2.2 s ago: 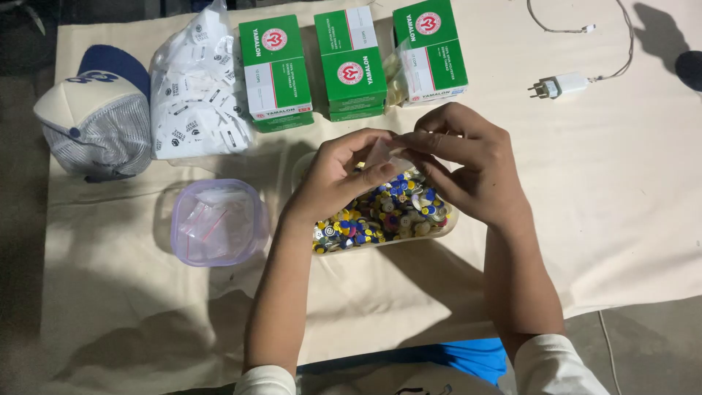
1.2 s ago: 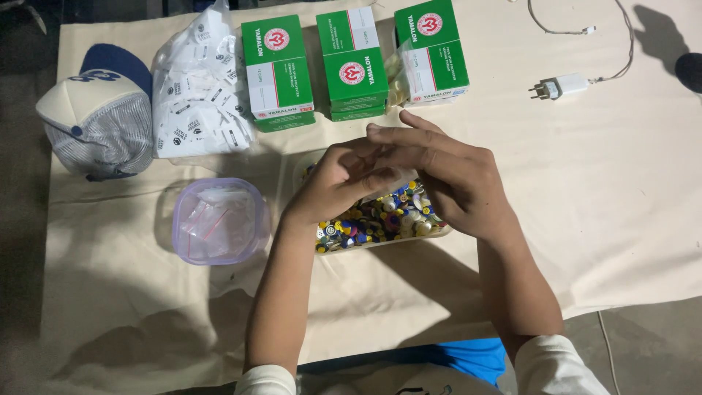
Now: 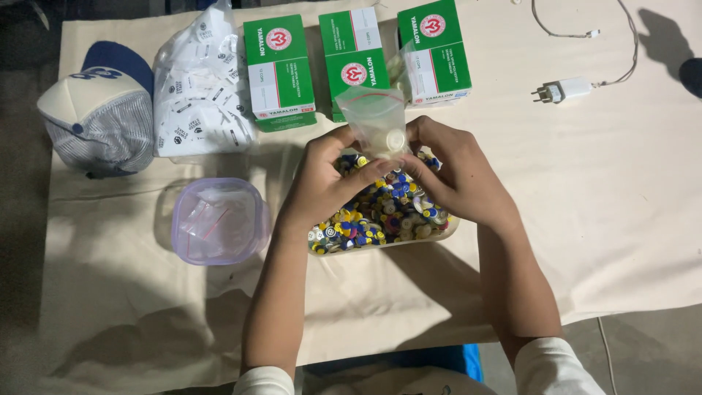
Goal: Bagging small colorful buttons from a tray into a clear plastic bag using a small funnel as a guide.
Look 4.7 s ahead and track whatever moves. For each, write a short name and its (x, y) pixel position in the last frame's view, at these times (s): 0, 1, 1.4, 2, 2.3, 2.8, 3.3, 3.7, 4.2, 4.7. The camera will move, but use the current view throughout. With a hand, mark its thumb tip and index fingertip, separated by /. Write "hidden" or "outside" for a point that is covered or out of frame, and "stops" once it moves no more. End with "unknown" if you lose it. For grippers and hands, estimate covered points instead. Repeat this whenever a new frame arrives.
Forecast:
small clear zip bag of buttons: (375, 124) (381, 135) (396, 134) (398, 134) (349, 109) (334, 105) (341, 110) (347, 112) (356, 116) (372, 124)
left hand: (391, 165)/(383, 147) (388, 160)/(381, 150) (396, 154)/(390, 154) (394, 156)/(389, 144) (357, 127)/(357, 116) (336, 123)/(334, 115) (345, 123)/(340, 117) (350, 127)/(345, 119) (356, 129)/(351, 124) (369, 141)/(366, 134)
right hand: (395, 155)/(398, 151) (388, 174)/(398, 153) (402, 146)/(406, 142) (402, 147)/(407, 135) (397, 153)/(385, 143) (370, 189)/(349, 174) (375, 186)/(359, 181) (368, 202)/(359, 178) (351, 194)/(348, 186) (409, 132)/(409, 124)

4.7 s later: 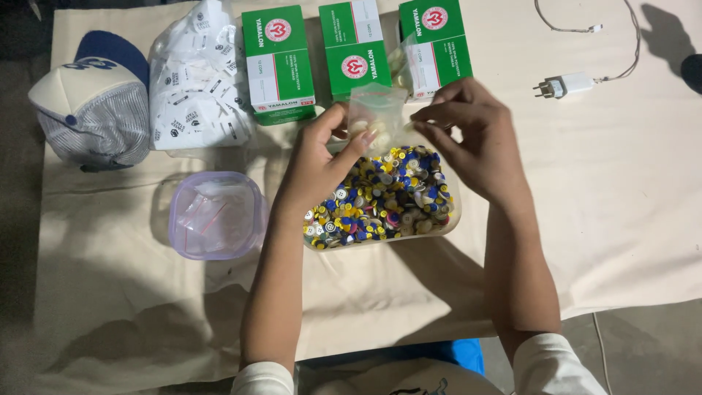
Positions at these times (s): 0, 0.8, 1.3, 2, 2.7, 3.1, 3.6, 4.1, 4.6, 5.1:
small clear zip bag of buttons: (375, 116) (401, 160) (400, 161) (399, 156) (383, 139) (382, 144) (381, 117) (389, 89) (397, 111) (381, 120)
cream button: (410, 126) (426, 122) hidden hidden hidden hidden hidden hidden hidden hidden
left hand: (372, 134)/(369, 127) (382, 172)/(382, 166) (382, 173)/(389, 162) (383, 168)/(398, 150) (385, 142)/(387, 135) (389, 144)/(395, 132) (388, 138)/(358, 102) (391, 135)/(379, 102) (379, 130)/(389, 131) (386, 149)/(376, 151)
right hand: (413, 125)/(413, 117) (438, 123)/(421, 116) (421, 137)/(412, 137) (420, 139)/(418, 136) (395, 155)/(405, 154) (383, 166)/(388, 158) (388, 153)/(401, 145) (386, 149)/(391, 127) (399, 146)/(409, 135) (385, 168)/(390, 149)

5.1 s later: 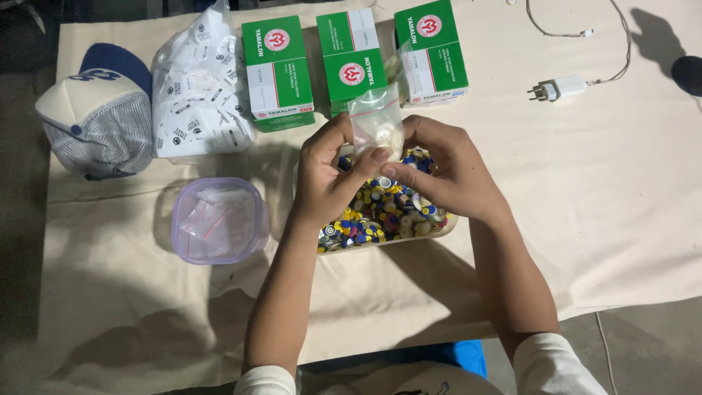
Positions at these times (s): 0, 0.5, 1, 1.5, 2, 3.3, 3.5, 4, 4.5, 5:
small clear zip bag of buttons: (376, 124) (381, 124) (353, 122) (311, 104) (319, 108) (375, 133) (394, 148) (342, 154) (322, 156) (285, 151)
cream button: hidden hidden hidden hidden hidden (441, 117) (413, 133) hidden hidden hidden
left hand: (381, 152)/(372, 154) (378, 142)/(376, 140) (375, 139)/(368, 128) (337, 109)/(332, 112) (343, 114)/(335, 107) (364, 129)/(384, 117) (389, 149)/(405, 140) (334, 141)/(356, 132) (310, 148)/(330, 136) (264, 146)/(286, 130)
right hand: (382, 171)/(386, 153) (384, 161)/(397, 140) (380, 157)/(380, 138) (391, 171)/(387, 168) (347, 204)/(341, 200) (437, 118)/(458, 109) (406, 135)/(421, 131) (403, 199)/(400, 166) (384, 198)/(371, 185) (321, 239)/(308, 212)

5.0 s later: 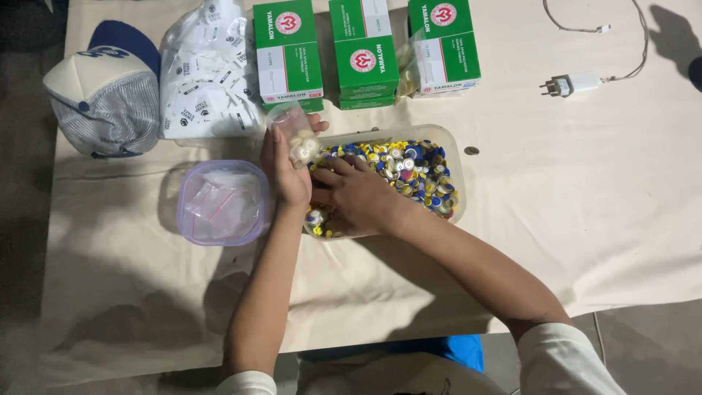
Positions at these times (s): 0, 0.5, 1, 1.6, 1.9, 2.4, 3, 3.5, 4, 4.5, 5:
small clear zip bag of buttons: (295, 135) (342, 139) (328, 136) (330, 136) (342, 139) (349, 144) (361, 148) (360, 150) (365, 154) (353, 152) (319, 137)
left hand: (275, 128)/(297, 113) (346, 142)/(351, 123) (315, 131)/(328, 116) (326, 132)/(338, 116) (345, 139)/(351, 124) (354, 142)/(361, 128) (368, 156)/(367, 136) (369, 157)/(366, 137) (375, 162)/(373, 137) (337, 141)/(356, 120) (307, 125)/(321, 109)
right hand: (327, 225)/(315, 198) (386, 182)/(374, 166) (390, 160)/(382, 156) (390, 190)/(380, 173) (380, 176)/(386, 168) (381, 169)/(387, 161) (398, 153)/(387, 141) (395, 154)/(394, 139) (401, 149)/(396, 136) (402, 157)/(399, 139) (384, 165)/(374, 161)

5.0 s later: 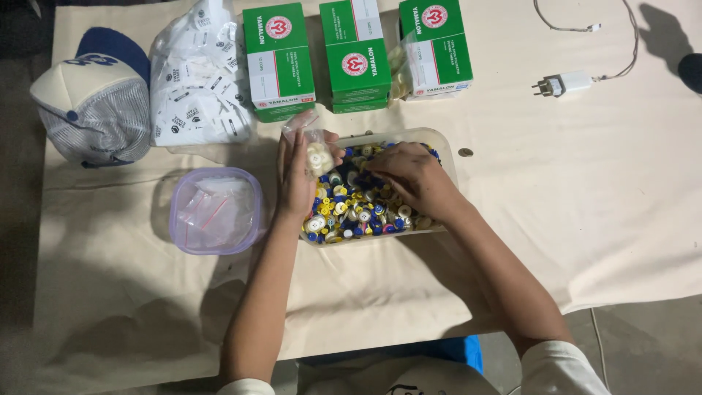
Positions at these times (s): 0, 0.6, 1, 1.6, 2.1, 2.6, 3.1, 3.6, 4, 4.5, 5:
small clear zip bag of buttons: (310, 144) (316, 146) (317, 144) (319, 144) (319, 143) (324, 145) (325, 143) (328, 144) (347, 159) (363, 171) (360, 171)
left hand: (297, 133)/(312, 115) (308, 136)/(320, 120) (313, 139)/(324, 121) (317, 140)/(325, 122) (320, 140)/(328, 122) (324, 141)/(332, 123) (326, 143)/(334, 125) (336, 149)/(336, 126) (357, 164)/(358, 135) (376, 184)/(368, 153) (371, 178)/(366, 152)
right hand: (376, 171)/(365, 167) (394, 151)/(383, 145) (393, 161)/(390, 158) (391, 203)/(380, 198) (398, 180)/(391, 171) (398, 166)/(396, 159) (399, 165)/(393, 159) (397, 167)/(401, 166) (405, 154)/(409, 153) (387, 175)/(387, 163) (380, 190)/(376, 169)

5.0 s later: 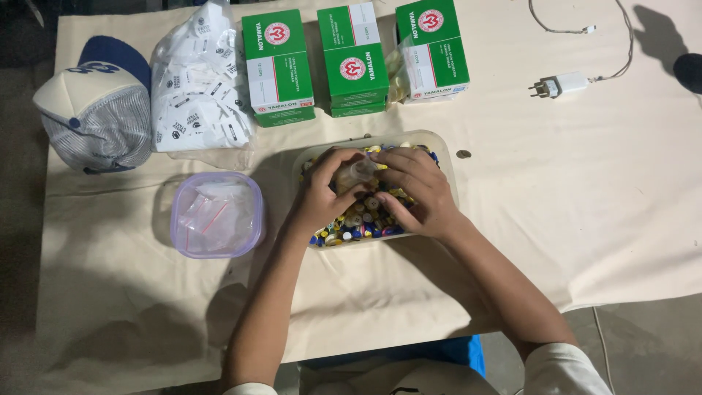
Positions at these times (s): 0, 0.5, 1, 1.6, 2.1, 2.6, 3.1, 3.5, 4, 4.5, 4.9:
small clear zip bag of buttons: (358, 174) (350, 191) (361, 176) (365, 174) (374, 167) (381, 168) (385, 183) (374, 169) stops
left hand: (368, 182)/(363, 156) (374, 190)/(339, 193) (381, 190)/(364, 165) (374, 184)/(363, 173) (379, 193)/(358, 185) (366, 179)/(362, 184) (376, 190)/(376, 168) (369, 178)/(356, 186) (376, 185)/(363, 175) (380, 184)/(359, 184) (381, 184)/(358, 185)
right hand: (377, 194)/(373, 173) (358, 203)/(371, 182) (376, 182)/(383, 179) (377, 193)/(372, 169) (379, 190)/(398, 181) (375, 179)/(383, 175) (381, 181)/(382, 180) (376, 180)/(390, 176) (380, 182)/(382, 171) stops

